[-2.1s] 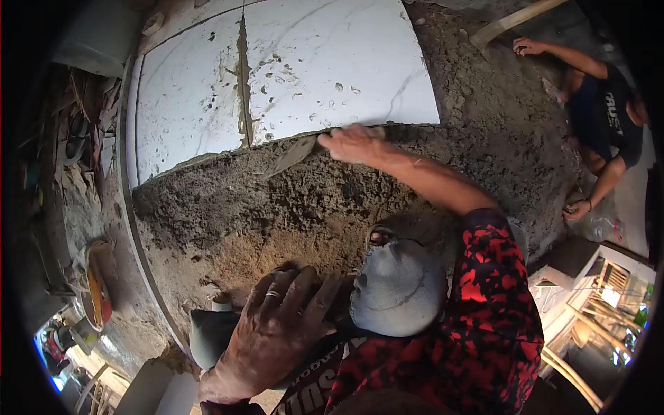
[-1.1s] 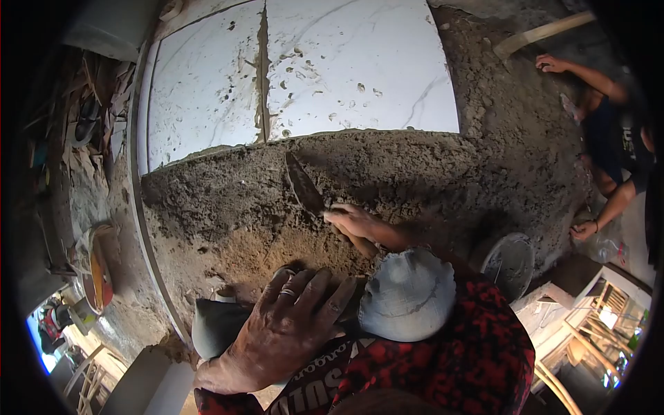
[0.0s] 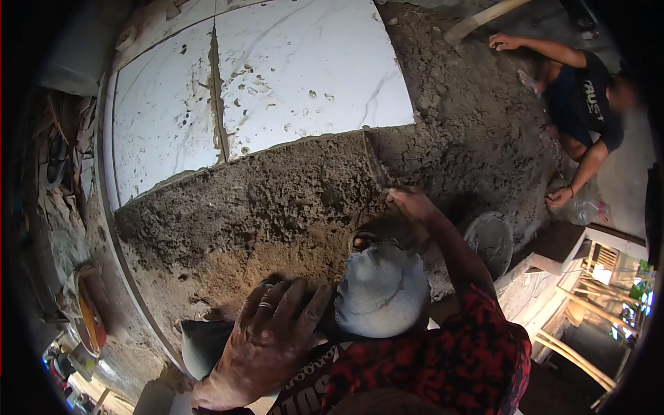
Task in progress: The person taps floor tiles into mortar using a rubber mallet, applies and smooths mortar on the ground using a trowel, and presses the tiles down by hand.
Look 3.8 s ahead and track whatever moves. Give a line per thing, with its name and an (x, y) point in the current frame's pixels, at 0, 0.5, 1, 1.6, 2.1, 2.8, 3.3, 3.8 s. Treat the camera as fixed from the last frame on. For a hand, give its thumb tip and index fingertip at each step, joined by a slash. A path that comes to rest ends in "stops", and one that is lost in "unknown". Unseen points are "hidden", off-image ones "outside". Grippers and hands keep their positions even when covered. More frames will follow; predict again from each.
pointed metal trowel with wooden handle: (378, 172) (419, 181) (443, 169) (245, 170) (421, 137) (281, 177) (287, 197) (315, 186)
left hand: (329, 340)/(323, 290) (335, 346)/(335, 297) (320, 347)/(321, 300) (315, 348)/(318, 308) (300, 351)/(312, 316) (306, 354)/(307, 319) (306, 354)/(307, 318) (302, 349)/(309, 312)
right hand: (393, 193)/(387, 192) (425, 201)/(421, 197) (449, 188)/(438, 188) (278, 177)/(268, 165) (448, 159)/(447, 143) (308, 186)/(305, 174) (309, 205)/(308, 187) (334, 212)/(340, 198)

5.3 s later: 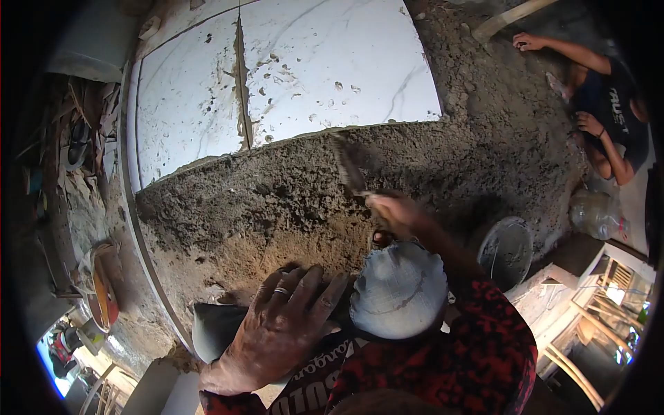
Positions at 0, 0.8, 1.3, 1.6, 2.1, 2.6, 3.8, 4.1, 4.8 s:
pointed metal trowel with wooden handle: (354, 176) (386, 173) (479, 161) (451, 144) (477, 122) (452, 126) (476, 71) (435, 61) (428, 38)
left hand: (336, 331)/(340, 280) (339, 327)/(349, 277) (330, 329)/(341, 281) (327, 323)/(339, 273) (337, 296)/(349, 252) (344, 290)/(350, 239) (335, 283)/(335, 235) (340, 267)/(342, 221) (331, 252)/(322, 213)
right hand: (375, 200)/(367, 201) (402, 210)/(405, 189) (479, 185)/(473, 192) (456, 171)/(453, 171) (470, 151)/(478, 148) (442, 155)/(451, 153) (474, 85)/(475, 91) (429, 80)/(428, 86) (424, 51)/(427, 57)

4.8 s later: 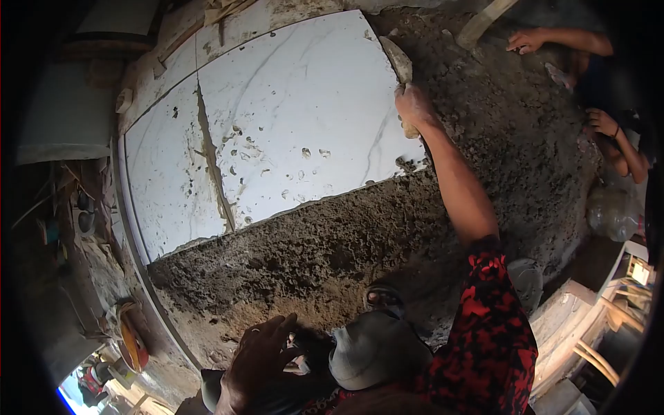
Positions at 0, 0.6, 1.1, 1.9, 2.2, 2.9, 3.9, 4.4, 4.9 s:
pointed metal trowel with wooden handle: (400, 66) (391, 49) (394, 37) (402, 41) (386, 41) (458, 169) (459, 219) (316, 232) (506, 163)
left hand: (301, 352)/(290, 318) (304, 347)/(295, 311) (302, 343)/(292, 308) (293, 348)/(283, 314) (293, 353)/(281, 316) (285, 370)/(279, 339) (293, 397)/(296, 363) (304, 389)/(309, 359) (301, 396)/(308, 363)
right hand: (397, 85)/(404, 89) (385, 66)/(391, 73) (386, 51)/(391, 54) (412, 57)/(415, 58) (387, 60)/(393, 62) (456, 208)/(463, 197) (452, 268)/(458, 256) (350, 252)/(350, 235) (534, 187)/(537, 179)

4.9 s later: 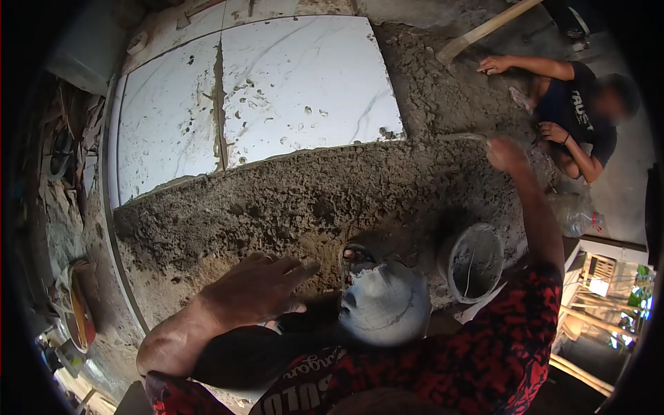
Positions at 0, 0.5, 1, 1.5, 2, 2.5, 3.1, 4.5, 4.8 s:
pointed metal trowel with wooden handle: (468, 138) (407, 140) (450, 165) (450, 158) stops
left hand: (303, 312)/(313, 267) (304, 295)/(311, 253) (280, 160)/(286, 135) (266, 159)/(270, 135) (274, 112)/(264, 93) (269, 90)/(251, 65) stops
right hand: (491, 150)/(493, 147) (406, 169)/(409, 169) (445, 177)/(459, 170) (388, 139)/(394, 116) (389, 146)/(390, 117) (390, 146)/(389, 118) (301, 78)/(310, 55) (267, 68)/(271, 47) (290, 73)/(296, 50)

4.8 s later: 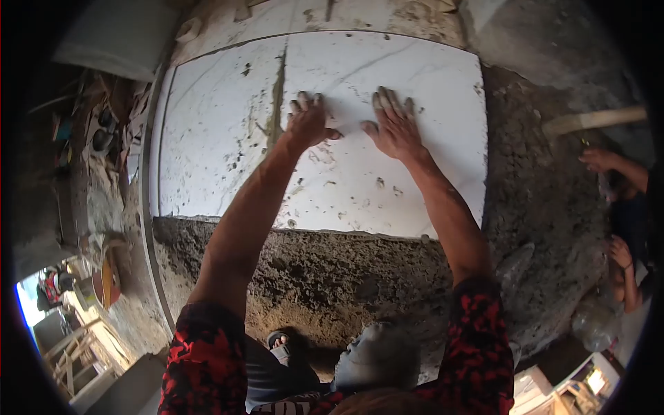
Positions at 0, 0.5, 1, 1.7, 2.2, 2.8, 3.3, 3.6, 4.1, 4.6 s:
left hand: (336, 138)/(316, 94) (335, 136)/(316, 93) (388, 147)/(380, 96) (385, 146)/(378, 94) (384, 145)/(380, 94) (380, 138)/(375, 91) (363, 147)/(365, 100) (333, 151)/(342, 105) (333, 153)/(329, 104) (327, 155)/(309, 102)
right hand: (368, 124)/(382, 93) (441, 87)/(472, 66) (427, 113)/(449, 94) (450, 124)/(476, 105) (440, 144)/(466, 114) (405, 174)/(428, 132) (382, 170)/(403, 137) (362, 178)/(385, 134) (354, 176)/(373, 142) (402, 82)/(437, 54)

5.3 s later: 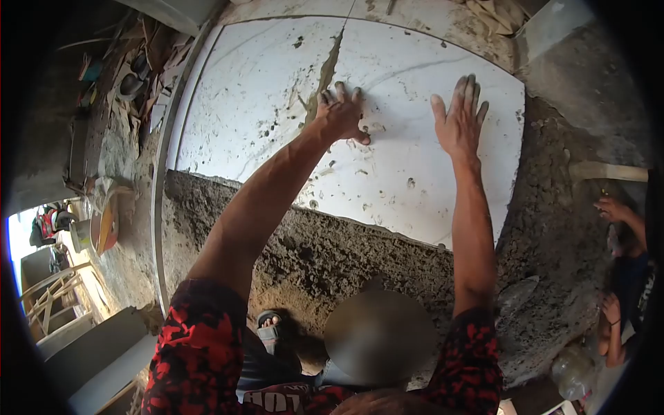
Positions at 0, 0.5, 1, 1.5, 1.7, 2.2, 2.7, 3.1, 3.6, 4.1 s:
left hand: (364, 144)/(356, 88) (291, 132)/(284, 100) (281, 136)/(273, 105) (280, 135)/(272, 106) (283, 129)/(277, 102) (288, 88)/(286, 71) (285, 74)/(283, 59) (280, 131)/(278, 101) (269, 197)/(270, 171) (264, 198)/(267, 173)

